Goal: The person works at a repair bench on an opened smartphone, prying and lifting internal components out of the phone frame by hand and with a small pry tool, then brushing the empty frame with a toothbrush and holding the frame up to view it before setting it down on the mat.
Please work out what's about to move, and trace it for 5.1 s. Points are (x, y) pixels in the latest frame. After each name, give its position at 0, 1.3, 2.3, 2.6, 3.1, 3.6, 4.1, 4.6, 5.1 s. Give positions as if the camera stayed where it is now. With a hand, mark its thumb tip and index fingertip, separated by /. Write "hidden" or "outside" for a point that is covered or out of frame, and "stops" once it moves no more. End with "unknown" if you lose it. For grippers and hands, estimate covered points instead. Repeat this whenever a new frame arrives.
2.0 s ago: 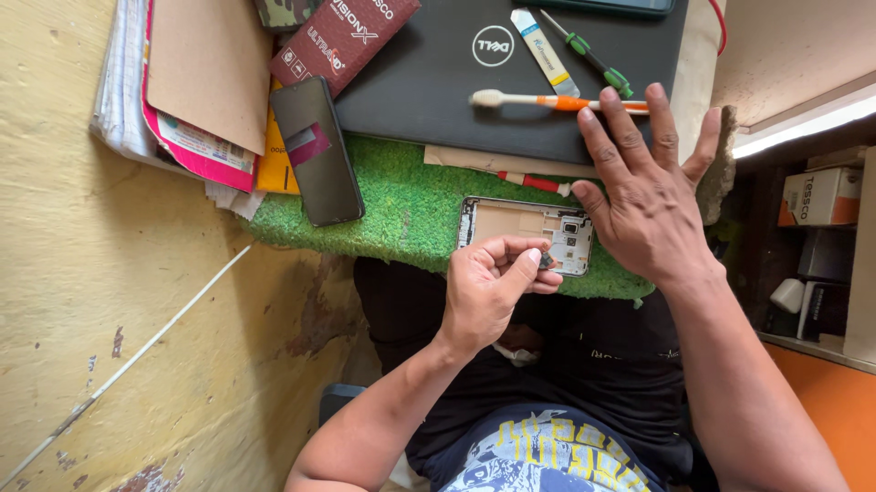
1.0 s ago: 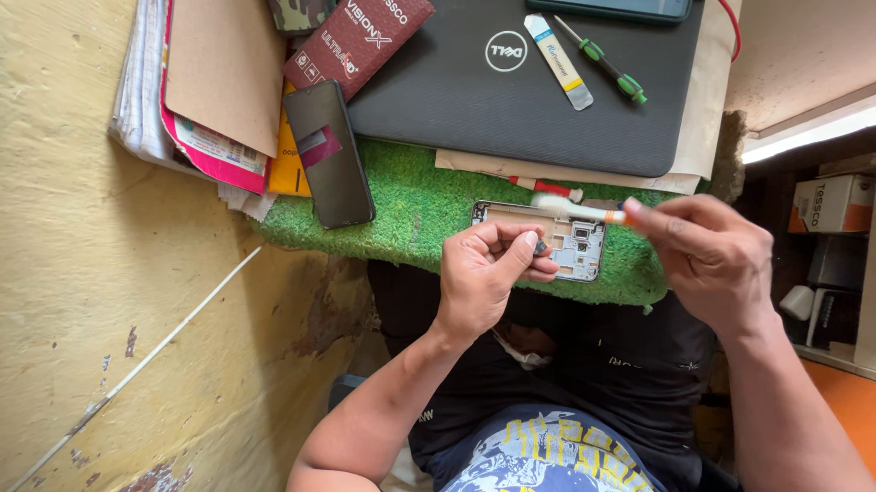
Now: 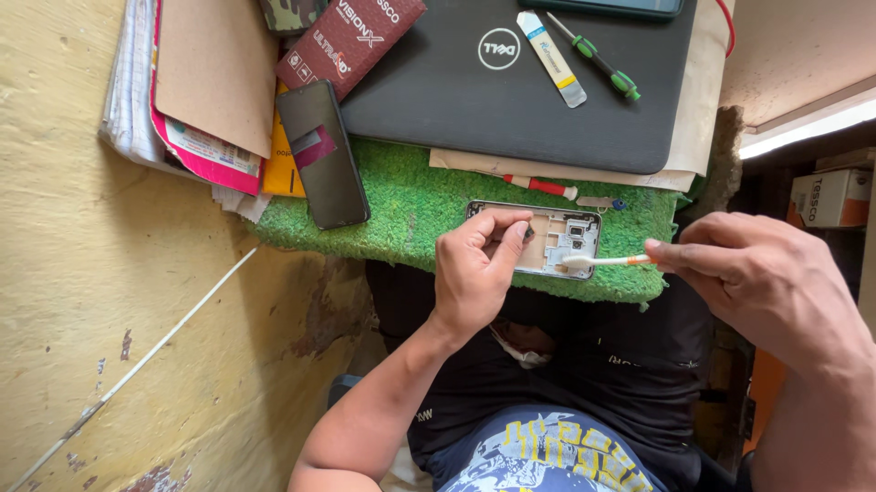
orange and white toothbrush: (645, 260) (665, 238) (702, 209) (662, 128) (568, 97) stops
small black phone component: (528, 234) (528, 234) (525, 234) (463, 198) (527, 229) (563, 244) (571, 243) (630, 202) (593, 215)
left hand: (522, 226)/(529, 213) (522, 225)/(529, 212) (520, 223)/(530, 211) (450, 191)/(459, 172) (518, 223)/(528, 205) (551, 244)/(560, 227) (560, 250)/(567, 226) (544, 243)/(540, 219) (539, 284)/(544, 220)
right hand: (677, 261)/(659, 245) (684, 251)/(681, 237) (720, 226)/(716, 195) (700, 166)/(688, 125) (612, 107)/(600, 92) (582, 256)/(582, 224) (581, 251)/(589, 241) (641, 207)/(645, 196) (610, 227)/(606, 213)

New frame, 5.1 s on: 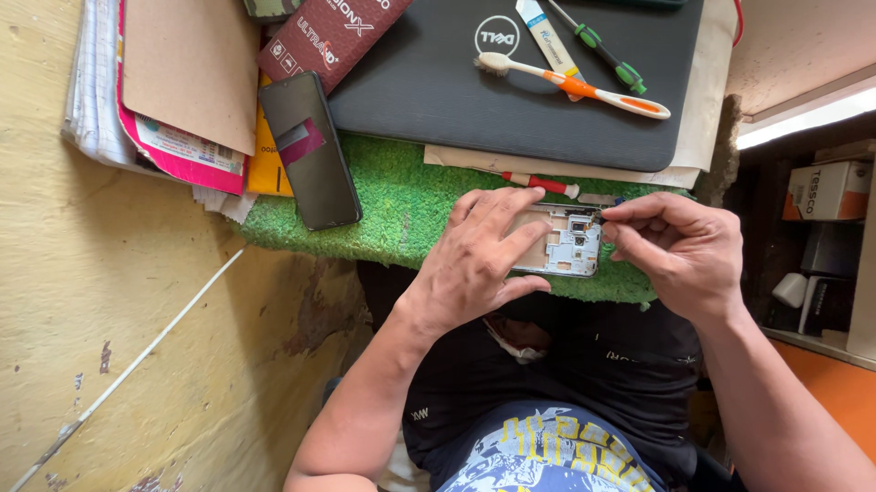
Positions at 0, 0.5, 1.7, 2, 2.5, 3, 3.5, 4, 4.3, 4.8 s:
small black phone component: (598, 216) (591, 221) (595, 210) (596, 209) (598, 209) (593, 217) (569, 228) stops
left hand: (542, 289)/(549, 224) (535, 284)/(533, 226) (538, 286)/(571, 230) (540, 283)/(573, 229) (540, 281)/(576, 228) (541, 281)/(574, 230) (531, 292)/(539, 245) (531, 284)/(548, 244) stops
right hand: (616, 228)/(612, 214) (600, 232)/(604, 215) (606, 214)/(608, 202) (608, 213)/(611, 202) (608, 215)/(611, 204) (606, 220)/(607, 209) (582, 243)/(580, 230) stops

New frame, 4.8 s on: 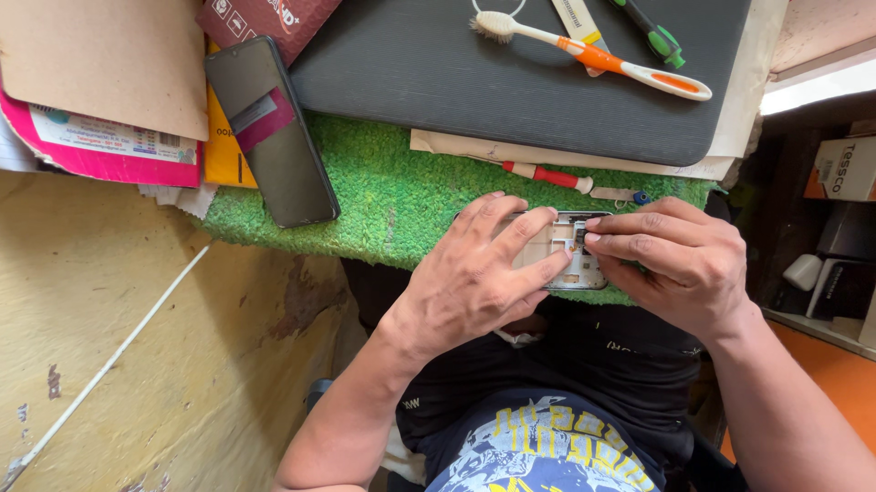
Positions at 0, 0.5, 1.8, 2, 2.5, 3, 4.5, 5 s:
left hand: (536, 293)/(566, 255) (535, 294)/(569, 249) (540, 286)/(574, 244) stops
right hand: (597, 249)/(594, 237) (598, 249)/(595, 234) (598, 246)/(598, 233) (599, 247)/(599, 234) (601, 246)/(598, 233) (602, 249)/(598, 234) (603, 249)/(597, 230) (614, 241)/(611, 220)

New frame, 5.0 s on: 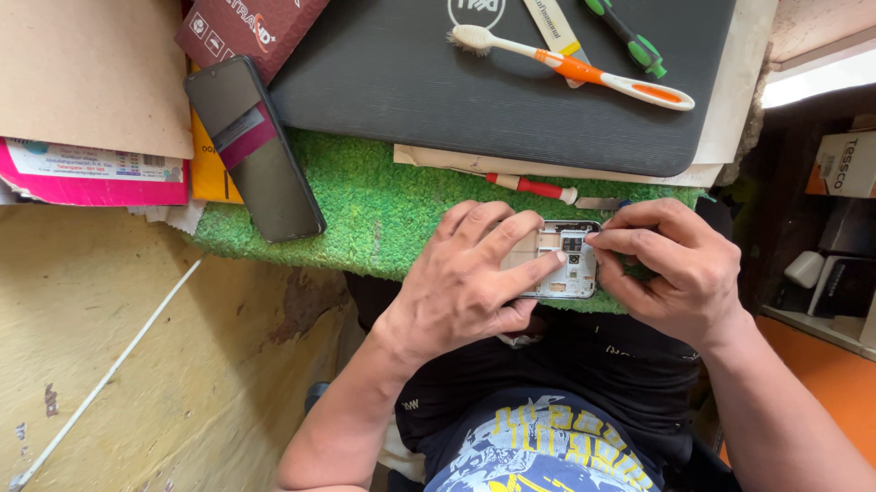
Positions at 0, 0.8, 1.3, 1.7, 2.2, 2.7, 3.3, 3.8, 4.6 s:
opened silver smartphone frame: (521, 258) (537, 268) (558, 225) (535, 226) (540, 234) (544, 239) (528, 248) (524, 249) (538, 246)
small black phone component: (572, 245) (585, 259) hidden hidden hidden hidden hidden hidden hidden
left hand: (526, 302)/(556, 257) (523, 305)/(544, 271) (508, 289)/(503, 242) (540, 295)/(546, 262) (539, 300)/(545, 271) (545, 299)/(552, 277) (546, 317)/(548, 298) (548, 313)/(551, 300) (552, 308)/(559, 287)
right hand: (598, 255)/(593, 236) (613, 261)/(611, 219) (617, 277)/(616, 249) (586, 285)/(591, 265) (573, 300)/(590, 286) (573, 304)/(590, 291) (571, 305)/(582, 292) (571, 308)/(580, 296) (579, 306)/(592, 294)

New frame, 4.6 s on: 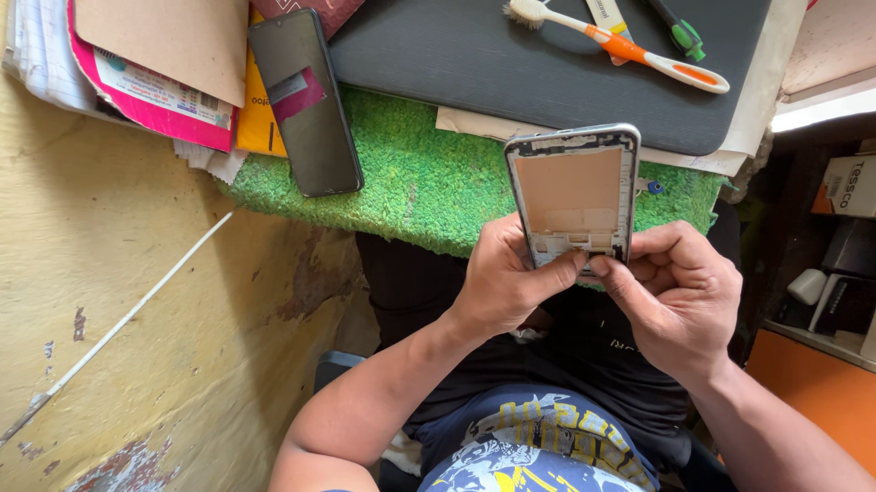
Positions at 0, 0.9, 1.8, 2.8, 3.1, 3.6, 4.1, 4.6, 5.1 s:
opened silver smartphone frame: (574, 202) (579, 197) (568, 208) (567, 207) (571, 210) (575, 214) (575, 212) (569, 209) (583, 178)
left hand: (583, 259)/(592, 238) (578, 260)/(586, 235) (569, 276)/(576, 243) (576, 262)/(581, 241) (581, 263)/(584, 244) (580, 263)/(585, 238) (578, 261)/(586, 239) (577, 261)/(583, 243) (573, 247)/(587, 218)
right hand: (607, 264)/(621, 252) (609, 261)/(623, 251) (610, 268)/(619, 257) (609, 269)/(621, 256) (611, 266)/(623, 255) (608, 264)/(626, 257) (607, 265)/(623, 256) (600, 262)/(606, 246) (611, 242)/(614, 227)

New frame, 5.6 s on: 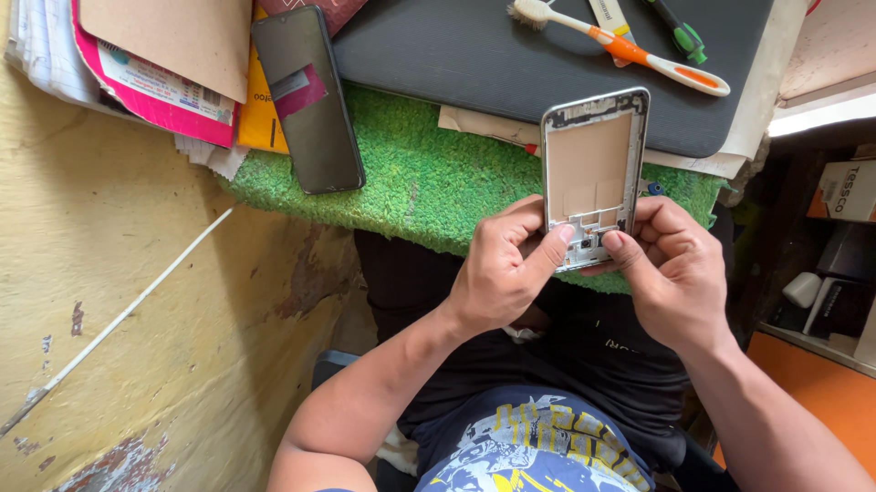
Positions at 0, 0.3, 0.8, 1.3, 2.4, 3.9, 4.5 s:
opened silver smartphone frame: (593, 179) (583, 176) (557, 211) (577, 197) (638, 248) (582, 266) (587, 277)
small black phone component: hidden hidden (603, 242) (638, 195) hidden hidden (574, 231)
left hand: (567, 232)/(581, 231) (567, 231)/(582, 225) (513, 197)/(533, 171) (496, 185)/(503, 167) (574, 242)/(582, 263) (575, 222)/(574, 227) (568, 209)/(583, 204)
right hand: (611, 234)/(606, 220) (612, 230)/(602, 213) (608, 249)/(594, 215) (637, 238)/(625, 199) (703, 197)/(698, 173) (601, 236)/(601, 214) (630, 214)/(621, 202)

